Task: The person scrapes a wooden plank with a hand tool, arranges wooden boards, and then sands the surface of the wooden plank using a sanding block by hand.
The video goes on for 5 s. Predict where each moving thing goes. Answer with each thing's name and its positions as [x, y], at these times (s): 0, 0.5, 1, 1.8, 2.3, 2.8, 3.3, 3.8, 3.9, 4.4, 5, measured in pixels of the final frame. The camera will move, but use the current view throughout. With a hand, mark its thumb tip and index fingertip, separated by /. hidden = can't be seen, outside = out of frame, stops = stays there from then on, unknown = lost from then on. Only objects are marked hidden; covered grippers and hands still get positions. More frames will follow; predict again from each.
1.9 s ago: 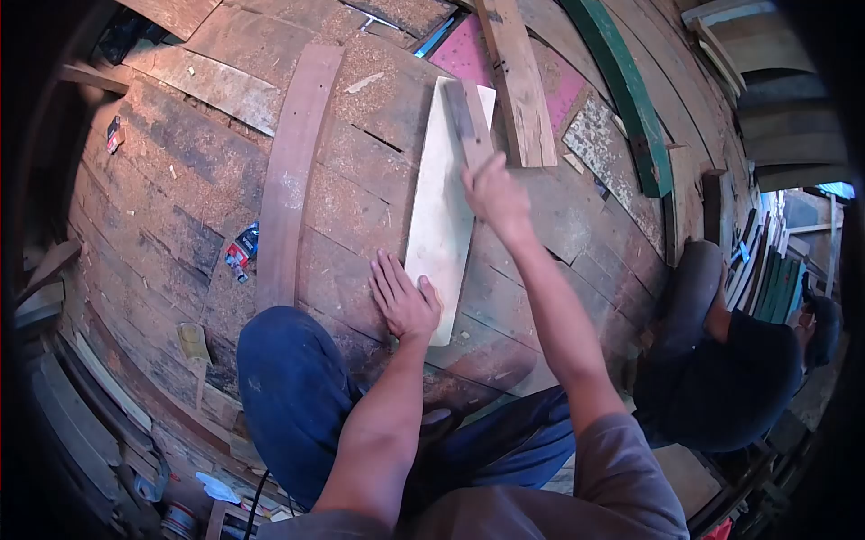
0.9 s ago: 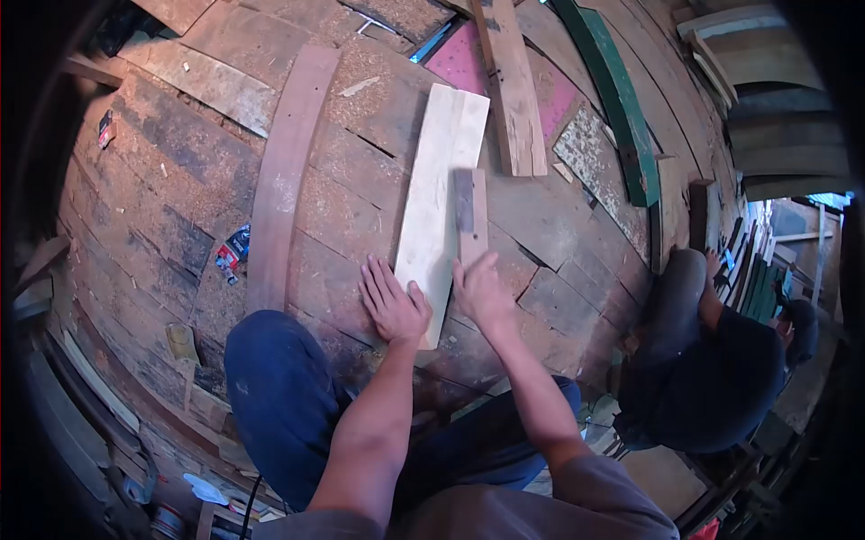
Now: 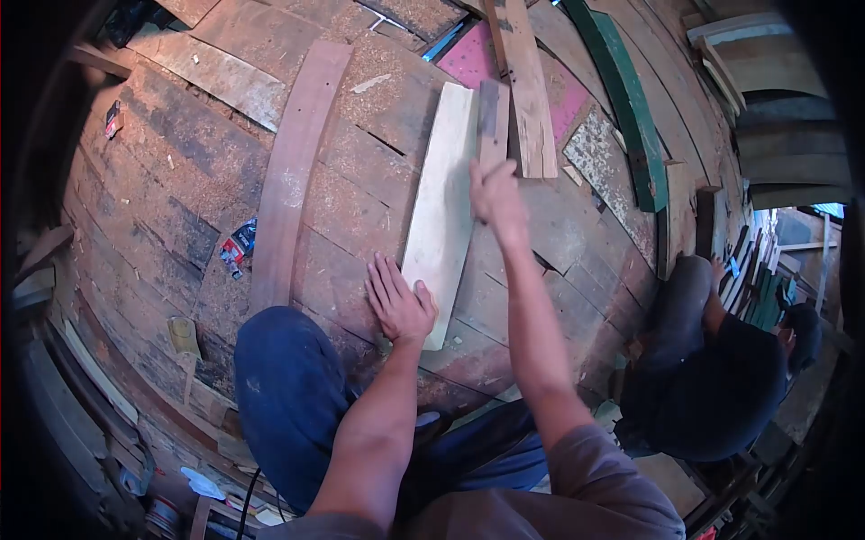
wooden sanding block with sandpaper: [492, 140] [494, 139] [483, 172] [493, 147] [493, 123] [462, 141] [452, 183] [445, 223] [446, 199] [436, 230] [456, 224]
right hand: [474, 164]/[503, 173] [476, 162]/[513, 164] [466, 197]/[502, 198] [473, 169]/[506, 175] [475, 145]/[507, 153] [443, 169]/[483, 167] [437, 216]/[474, 217] [429, 255]/[467, 251] [434, 234]/[471, 228] [427, 266]/[463, 256] [443, 256]/[475, 257]

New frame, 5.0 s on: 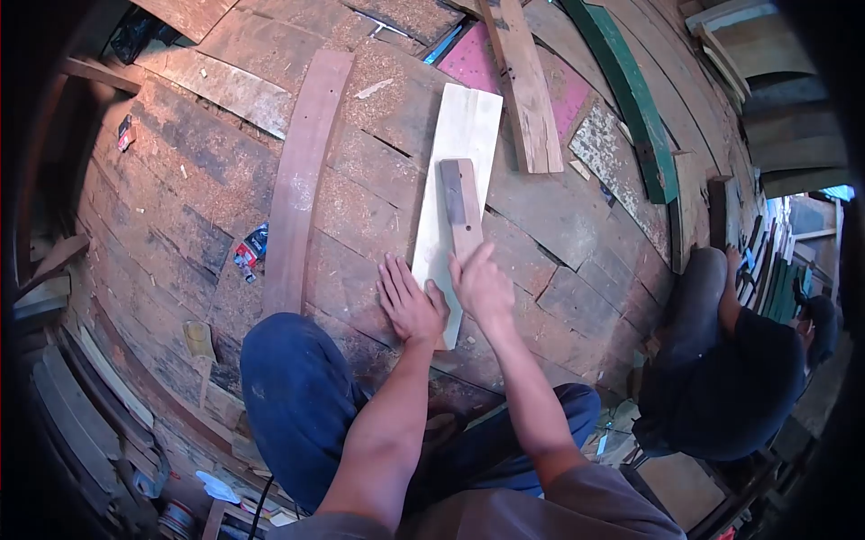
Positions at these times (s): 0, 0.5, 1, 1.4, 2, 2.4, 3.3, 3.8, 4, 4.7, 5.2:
wooden sanding block with sandpaper: [464, 221] [470, 203] [478, 164] [476, 138] [475, 323] [552, 330] [620, 354] [549, 326] [479, 301] [512, 272] [518, 253]
pale whitish wooden plank: [453, 212] [449, 214] [450, 216] [451, 217] [452, 230] [454, 240] [473, 240] [462, 224] stops
right hand: [451, 254]/[483, 254] [452, 236]/[487, 238] [459, 194]/[493, 195] [460, 162]/[494, 166] [466, 356]/[498, 344] [546, 352]/[540, 337] [607, 369]/[596, 378] [530, 343]/[561, 328] [464, 325]/[497, 290] [505, 293]/[532, 266] [506, 279]/[530, 246]

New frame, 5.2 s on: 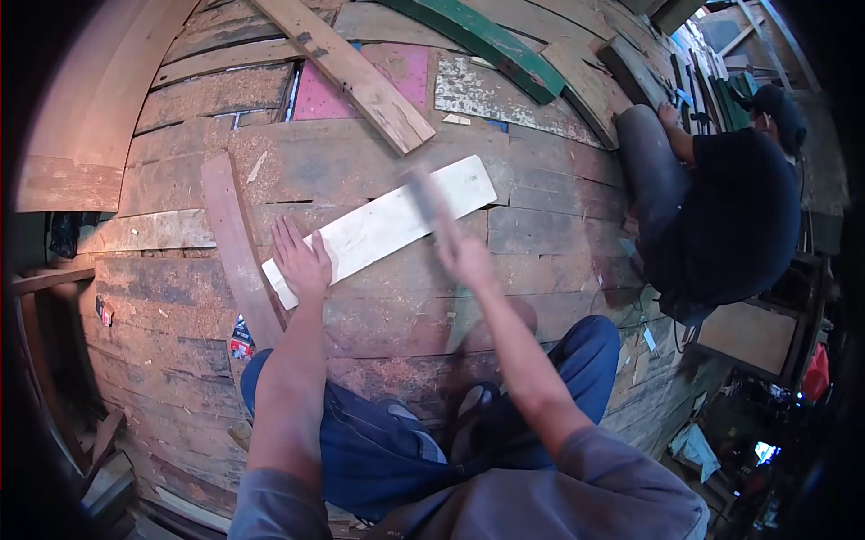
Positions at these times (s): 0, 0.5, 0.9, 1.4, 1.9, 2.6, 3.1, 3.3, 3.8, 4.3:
wooden sanding block with sandpaper: [438, 221] [448, 212] [441, 214] [464, 192] [463, 214] [430, 248] [534, 218] [514, 241] [444, 239] [375, 287]
pale whitish wooden plank: [380, 229] [380, 228] [379, 227] hidden hidden [380, 228] [382, 224] [380, 229] [380, 243] [348, 246]
right hand: [442, 248]/[445, 210] [448, 236]/[455, 199] [450, 241]/[448, 200] [465, 215]/[474, 208] [462, 238]/[465, 199] [417, 272]/[435, 239] [519, 236]/[554, 205] [498, 265]/[526, 227] [436, 268]/[447, 229] [400, 317]/[383, 273]

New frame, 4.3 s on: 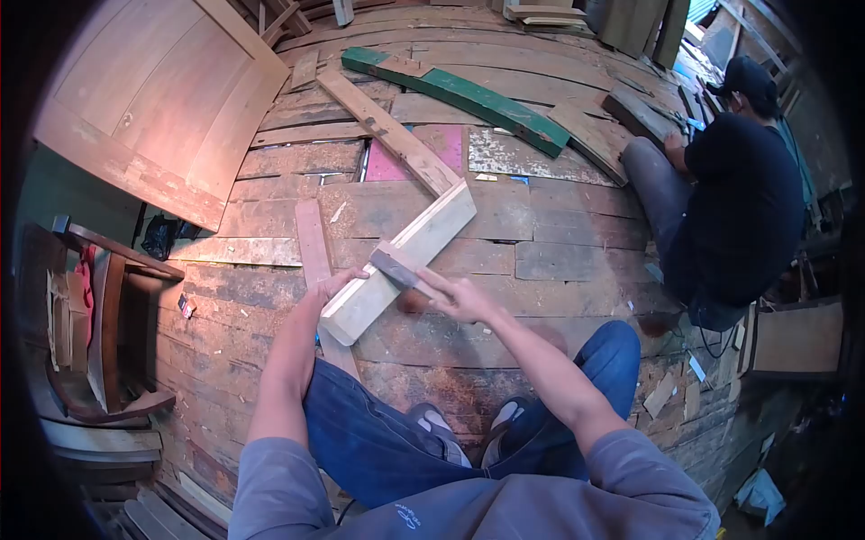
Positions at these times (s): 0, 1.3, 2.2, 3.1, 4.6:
wooden sanding block with sandpaper: [415, 279] [502, 254] [520, 234] [519, 238] [336, 423]
pale whitish wooden plank: [401, 262] [412, 278] [370, 271] [210, 267] outside
left hand: [367, 274]/[375, 287] [386, 311]/[381, 300] [373, 299]/[355, 250] [237, 274]/[184, 251] outside
right hand: [433, 304]/[421, 270] [504, 271]/[503, 240] [513, 248]/[525, 237] [519, 244]/[506, 249] [321, 417]/[319, 434]

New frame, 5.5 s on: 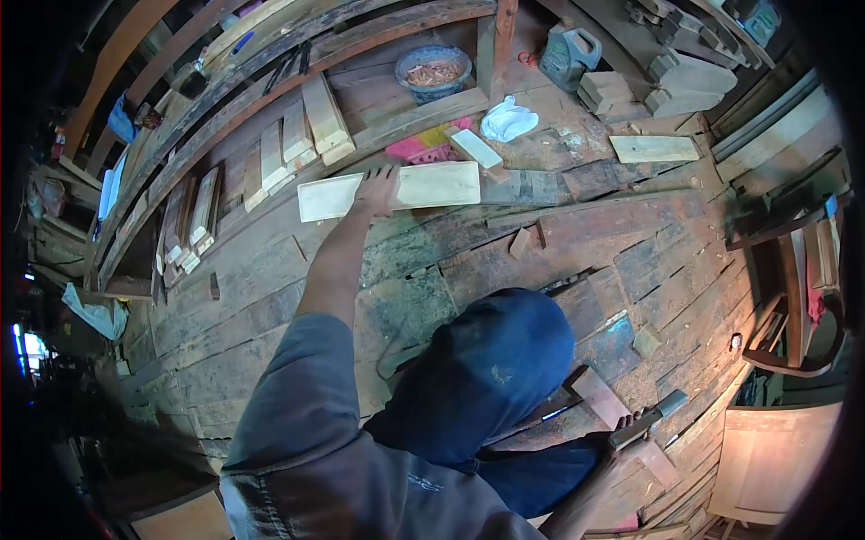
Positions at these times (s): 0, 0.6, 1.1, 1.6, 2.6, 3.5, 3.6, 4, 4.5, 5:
wooden sanding block with sandpaper: [641, 425] [637, 385] [633, 380] [620, 325] [554, 263] [554, 283] [556, 283] [554, 277] [556, 268] [627, 347]
yellowish wooden plank with knots: [323, 115] [323, 115] [323, 115] [323, 115] [323, 115] [325, 111] [322, 105] [322, 102] [318, 119] [371, 130]
left hand: [389, 217]/[395, 165] [386, 203]/[387, 158] [387, 206]/[387, 160] [386, 206]/[387, 159] [354, 154]/[336, 154] [318, 131]/[322, 137] [316, 122]/[322, 132] [314, 110]/[317, 114] [315, 136]/[317, 133] [333, 156]/[335, 154]
right hand: [651, 425]/[648, 408] [646, 385]/[639, 369] [642, 379]/[634, 366] [607, 331]/[605, 326] [537, 293]/[546, 286] [536, 305]/[554, 297] [536, 304]/[555, 297] [532, 299]/[551, 293] [538, 295]/[548, 287] [614, 351]/[617, 346]

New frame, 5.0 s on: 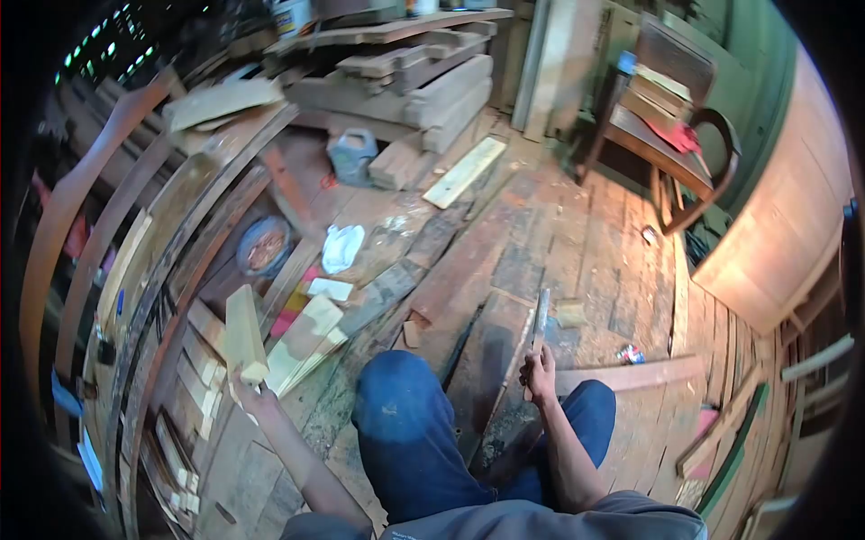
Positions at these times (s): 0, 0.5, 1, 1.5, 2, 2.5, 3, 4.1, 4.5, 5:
wooden sanding block with sandpaper: [538, 340] [620, 364] [700, 421] [678, 490] [672, 490] [657, 451] [649, 390] [620, 413] [653, 391] [657, 391]
yellowish wooden plank with knots: [245, 332] [447, 252] [688, 309] [634, 375] stops
left hand: [232, 367]/[233, 364] [405, 289]/[397, 280] [671, 282]/[659, 270] [593, 377]/[591, 372] [585, 377]/[575, 369] [595, 373]/[589, 358] [595, 366]/[585, 364] stops
right hand: [529, 352]/[530, 346] [614, 366]/[611, 366] [698, 419]/[693, 416] [678, 488]/[673, 486] [671, 488]/[666, 488] [649, 453]/[667, 445] [637, 404]/[651, 389] [616, 412]/[634, 405] [646, 391]/[662, 387] [650, 390]/[666, 387]

